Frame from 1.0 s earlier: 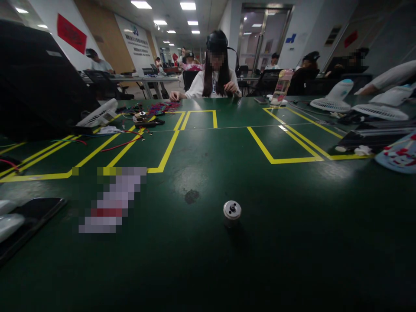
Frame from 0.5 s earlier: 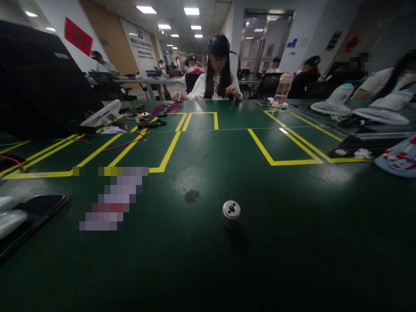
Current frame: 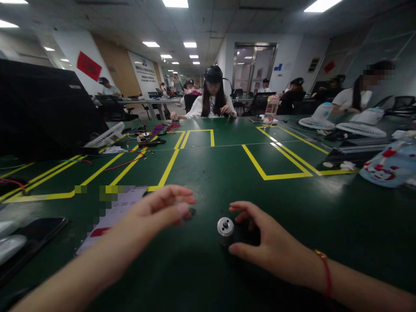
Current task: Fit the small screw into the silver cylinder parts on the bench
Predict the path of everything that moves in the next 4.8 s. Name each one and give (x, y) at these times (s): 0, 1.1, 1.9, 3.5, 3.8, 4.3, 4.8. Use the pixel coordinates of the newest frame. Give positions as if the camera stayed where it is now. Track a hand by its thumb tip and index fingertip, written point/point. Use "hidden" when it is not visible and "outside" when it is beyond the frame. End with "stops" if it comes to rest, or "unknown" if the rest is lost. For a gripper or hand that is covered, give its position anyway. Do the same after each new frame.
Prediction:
silver cylinder motor: (225, 230) (230, 223) (343, 171) (340, 175) stops
right hand: (239, 245)/(235, 206) (233, 238)/(225, 215) (326, 175)/(338, 176) unknown

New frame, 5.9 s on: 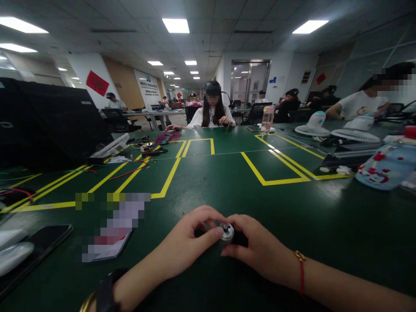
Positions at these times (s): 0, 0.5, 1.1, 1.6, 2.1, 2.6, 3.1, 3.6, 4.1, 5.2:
silver cylinder motor: (226, 234) (226, 230) (234, 224) (335, 175) (333, 178) (333, 178) (333, 178) (333, 178) (266, 179) (225, 224)
small dark screw: (226, 228) (214, 211) (218, 233) (218, 233) (218, 233) hidden hidden hidden hidden (225, 218)
left hand: (220, 227)/(227, 222) (214, 214)/(218, 213) (209, 223)/(213, 208) (181, 199)/(181, 192) (183, 199)/(184, 196) (183, 198)/(183, 197) (183, 199)/(184, 197) (183, 200)/(184, 198) (183, 199)/(184, 198) (225, 216)/(230, 220)
right hand: (224, 256)/(223, 235) (227, 248)/(223, 227) (234, 236)/(228, 213) (322, 174)/(339, 171) (226, 244)/(216, 222) (321, 162)/(321, 162) (338, 171)/(337, 172) (337, 169)/(335, 170) (268, 184)/(267, 170) (224, 241)/(220, 218)

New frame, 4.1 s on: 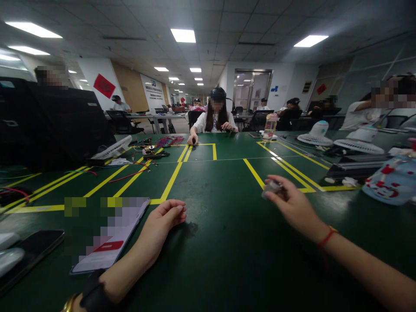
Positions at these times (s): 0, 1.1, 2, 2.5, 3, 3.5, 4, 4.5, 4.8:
silver cylinder motor: (272, 189) (228, 237) (270, 194) (347, 182) (343, 189) stops
small dark screw: hidden (229, 230) (221, 248) (221, 248) (221, 249) hidden hidden hidden hidden
left hand: (185, 207)/(186, 205) (229, 228)/(234, 232) (186, 206)/(190, 203) (183, 204)/(186, 204) stops
right hand: (273, 194)/(272, 179) (227, 256)/(223, 229) (269, 198)/(272, 188) (318, 178)/(331, 172) (227, 250)/(224, 250) (249, 241)/(249, 239) (280, 188)/(281, 190) (344, 176)/(343, 179) (346, 180)/(346, 182)

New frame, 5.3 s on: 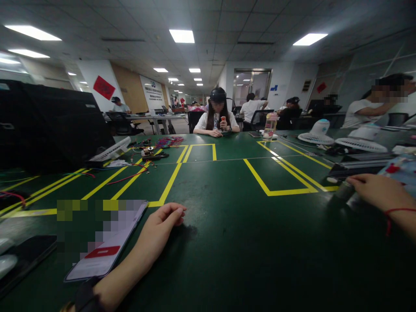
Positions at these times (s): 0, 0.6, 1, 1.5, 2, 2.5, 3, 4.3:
silver cylinder motor: (345, 190) (345, 186) (252, 211) (230, 244) (236, 245) (281, 189) hidden (335, 190)
small dark screw: hidden hidden hidden (230, 237) (225, 246) (224, 251) stops
left hand: (183, 209)/(186, 209) (183, 209)/(186, 210) (184, 209)/(187, 210) (221, 234)/(229, 225) (223, 251)/(225, 244) (191, 213)/(195, 207) (185, 208)/(186, 206) (186, 210)/(188, 207)
right hand: (348, 180)/(350, 180) (336, 183)/(346, 181) (253, 213)/(252, 198) (226, 265)/(228, 229) (239, 263)/(233, 238) (277, 195)/(282, 186) (313, 180)/(333, 168) (337, 177)/(339, 181)

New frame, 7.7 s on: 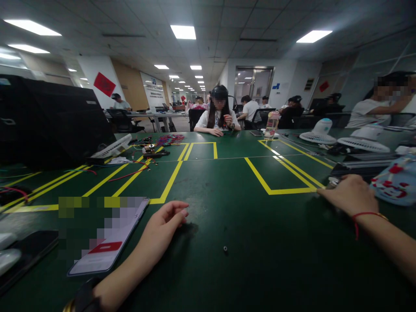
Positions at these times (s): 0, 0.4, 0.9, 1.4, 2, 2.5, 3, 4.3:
silver cylinder motor: hidden (331, 190) (331, 190) (331, 190) (331, 190) (327, 190) (230, 245) (287, 191)

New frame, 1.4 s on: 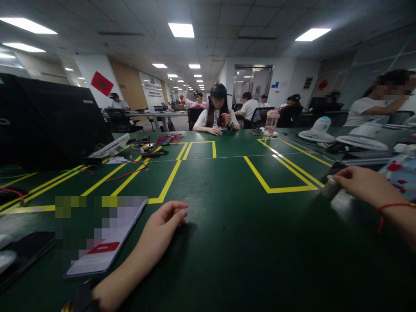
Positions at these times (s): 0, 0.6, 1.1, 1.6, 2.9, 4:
silver cylinder motor: (331, 188) (331, 188) (326, 188) (229, 244) (287, 190) hidden
right hand: (334, 179)/(338, 181) (333, 176)/(333, 178) (321, 182)/(328, 179) (236, 261)/(223, 234) (282, 195)/(285, 188) (301, 178)/(300, 179)

